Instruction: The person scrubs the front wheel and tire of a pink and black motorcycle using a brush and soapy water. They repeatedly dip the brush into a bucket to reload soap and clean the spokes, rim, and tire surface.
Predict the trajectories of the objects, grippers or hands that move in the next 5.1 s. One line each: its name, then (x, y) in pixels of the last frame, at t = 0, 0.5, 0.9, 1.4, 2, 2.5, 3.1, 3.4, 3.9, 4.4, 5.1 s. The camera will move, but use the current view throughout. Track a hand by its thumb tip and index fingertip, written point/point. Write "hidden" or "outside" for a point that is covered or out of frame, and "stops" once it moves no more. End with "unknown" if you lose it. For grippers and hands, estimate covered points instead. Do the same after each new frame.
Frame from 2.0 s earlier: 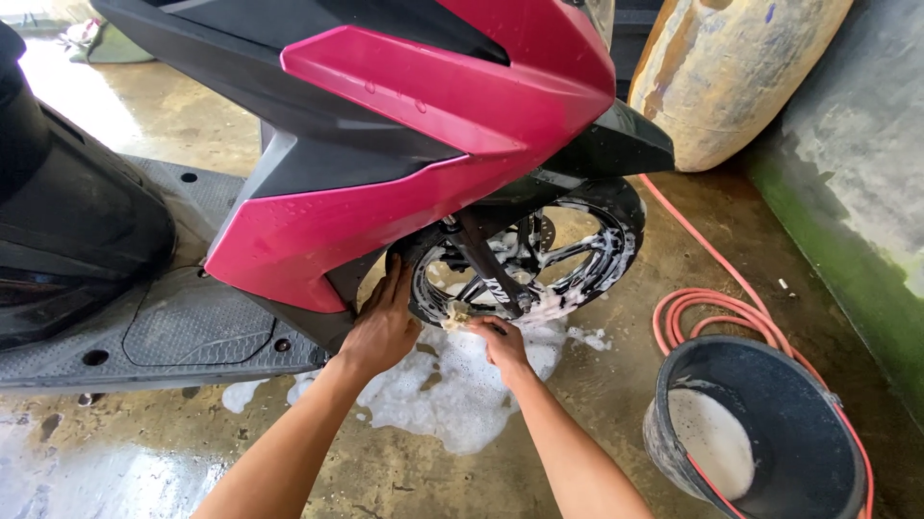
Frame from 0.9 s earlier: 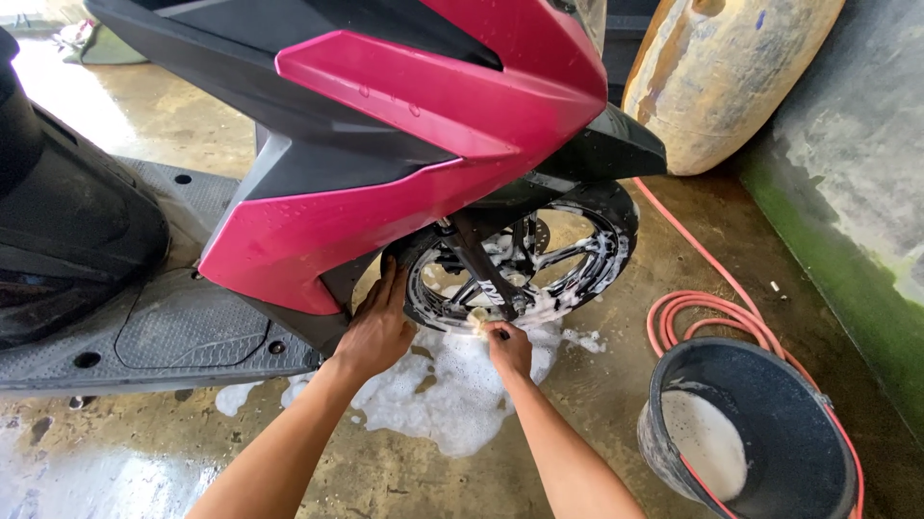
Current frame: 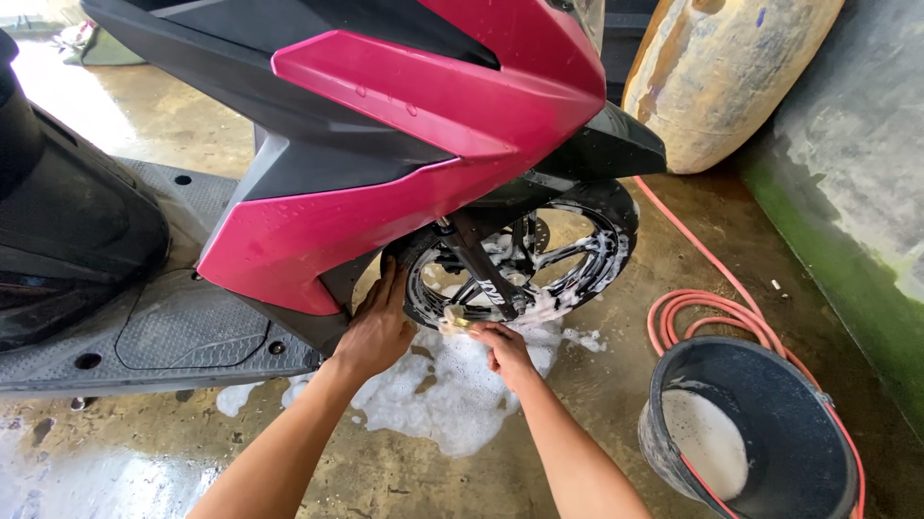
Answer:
small brush with pale bristles and black handle: (466, 326) (489, 329) (519, 328) (517, 330) (510, 326) (508, 326) (492, 327) (496, 323) (506, 325) (532, 328) (501, 328)
left hand: (403, 327)/(404, 268) (406, 328)/(405, 270) (406, 329)/(406, 269) (409, 327)/(408, 269) (408, 326)/(425, 279) (407, 331)/(424, 303) (409, 295)/(433, 255) (418, 296)/(442, 258) (417, 302)/(436, 272) (413, 303)/(433, 275) (414, 304)/(437, 264)
right hand: (473, 333)/(476, 328) (493, 338)/(490, 335) (518, 336)/(510, 328) (516, 335)/(507, 329) (513, 336)/(507, 328) (512, 333)/(507, 329) (492, 334)/(487, 332) (500, 328)/(495, 324) (512, 333)/(506, 328) (533, 339)/(525, 330) (506, 337)/(500, 331)

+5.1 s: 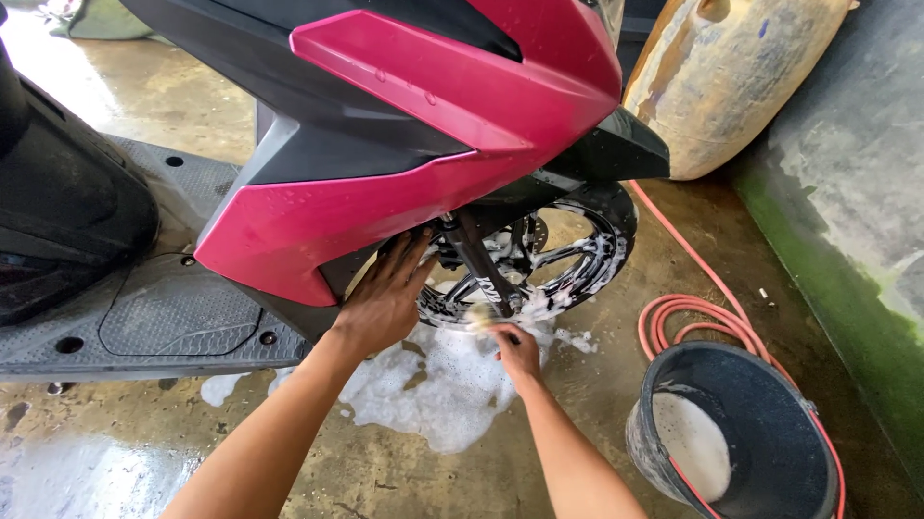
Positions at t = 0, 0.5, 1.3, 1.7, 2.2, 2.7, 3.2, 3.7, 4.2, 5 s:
small brush with pale bristles and black handle: (491, 326) (486, 327) (467, 323) (469, 324) (466, 323) (467, 325) (457, 322) (457, 321) (457, 323) (488, 325)
right hand: (495, 335)/(489, 328) (491, 337)/(487, 331) (473, 333)/(471, 328) (471, 334)/(468, 329) (465, 332)/(467, 328) (472, 333)/(467, 329) (460, 327)/(461, 322) (462, 327)/(460, 320) (464, 330)/(462, 322) (490, 329)/(485, 325)

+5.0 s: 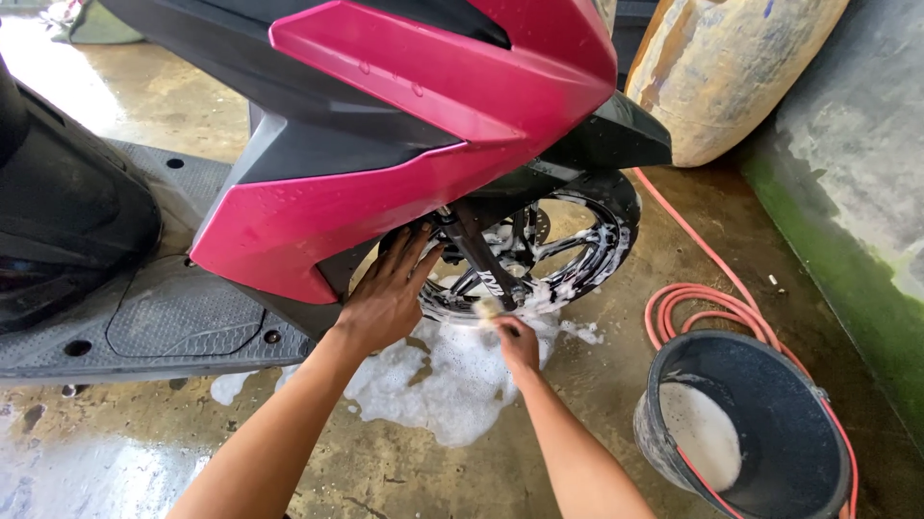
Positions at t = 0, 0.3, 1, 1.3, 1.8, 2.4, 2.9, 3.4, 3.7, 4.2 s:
small brush with pale bristles and black handle: (495, 319) (501, 319) (514, 320) (498, 316) (486, 317) (480, 313) (520, 320) (501, 316) (492, 322) (532, 313)
left hand: (405, 295)/(438, 246) (406, 293)/(439, 246) (411, 293)/(437, 246) (411, 295)/(438, 246) (412, 295)/(439, 248) (410, 297)/(438, 250) (411, 295)/(439, 250) (412, 297)/(439, 250) (413, 303)/(433, 265) (431, 311)/(447, 290)
right hand: (497, 323)/(492, 319) (508, 333)/(502, 328) (522, 328)/(512, 323) (507, 332)/(499, 322) (492, 332)/(483, 321) (487, 322)/(484, 316) (517, 329)/(510, 321) (501, 329)/(495, 320) (496, 332)/(492, 325) (536, 322)/(526, 312)

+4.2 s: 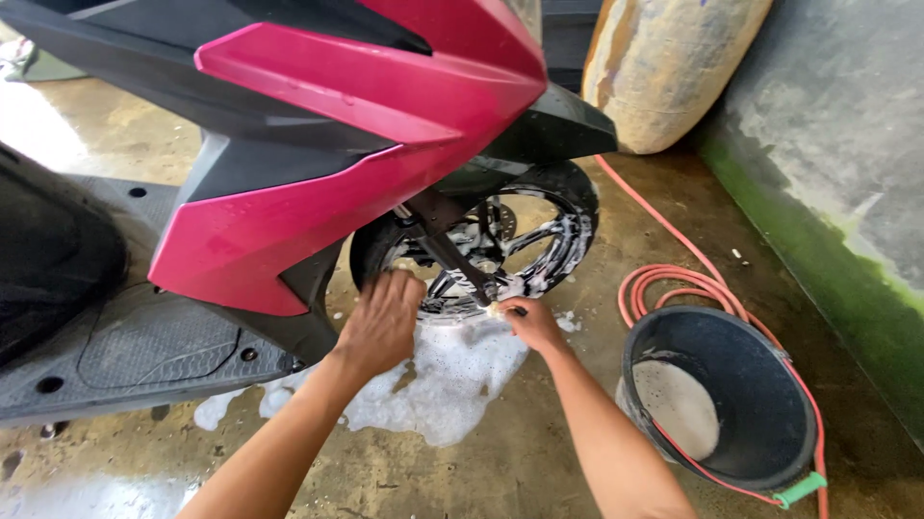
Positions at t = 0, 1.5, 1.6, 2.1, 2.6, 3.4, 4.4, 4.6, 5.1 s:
small brush with pale bristles and black handle: (504, 310) (669, 371) (687, 357) (709, 321) (594, 280) (506, 262) (498, 251) (495, 253) (509, 266)
left hand: (401, 316)/(414, 295) (521, 405)/(569, 360) (520, 401)/(566, 359) (520, 396)/(563, 356) (489, 363)/(540, 329) (429, 299)/(459, 250) (430, 299)/(455, 252) (445, 300)/(461, 251) (471, 311)/(465, 245)
right hand: (508, 318)/(498, 310) (676, 357)/(670, 359) (690, 341)/(687, 343) (713, 314)/(709, 313) (605, 281)/(593, 276) (517, 274)/(501, 264) (510, 264)/(498, 261) (501, 268)/(496, 262) (518, 277)/(507, 269)

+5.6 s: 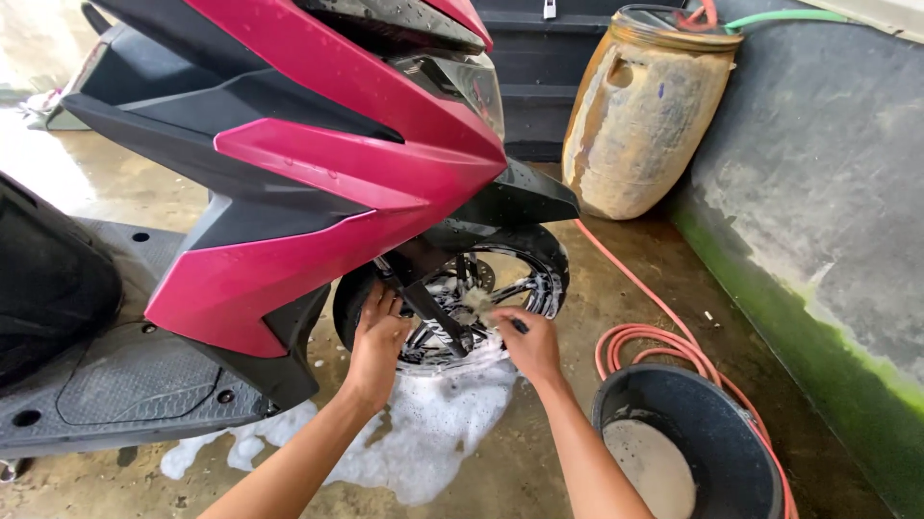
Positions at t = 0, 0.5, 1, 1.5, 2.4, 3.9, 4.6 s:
small brush with pale bristles and black handle: (495, 311) (498, 315) (489, 311) (485, 320) (496, 320) (508, 318) (502, 331)
left hand: (404, 324)/(378, 284) (371, 286)/(373, 270) (385, 302)/(382, 271) (383, 301)/(378, 274) (384, 304)/(379, 273) stops

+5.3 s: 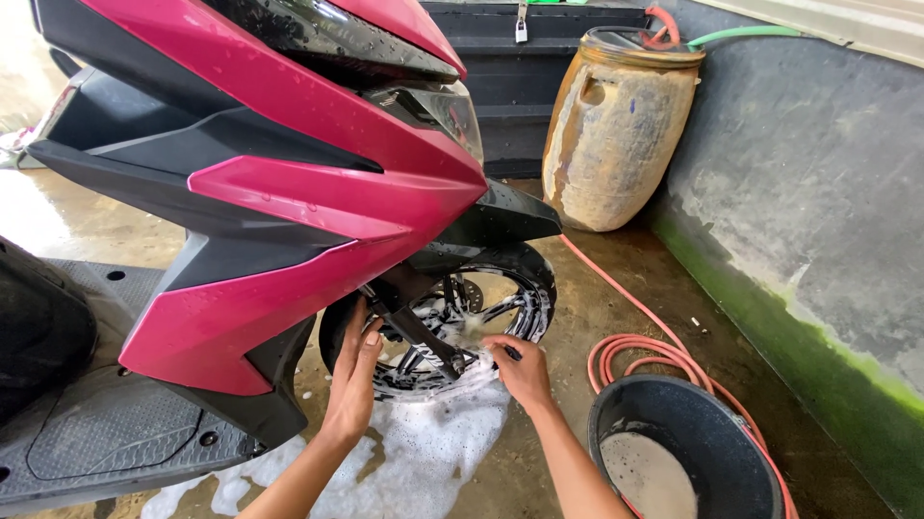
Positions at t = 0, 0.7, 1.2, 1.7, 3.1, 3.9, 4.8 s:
small brush with pale bristles and black handle: (485, 340) (490, 338) (484, 332) (477, 329) (455, 342) (460, 331) (467, 332)
right hand: (490, 351)/(482, 343) (492, 348)/(485, 333) (493, 346)/(479, 335) (489, 345)/(475, 336) (461, 356)/(451, 348) (461, 344)/(448, 331) (479, 343)/(464, 332)

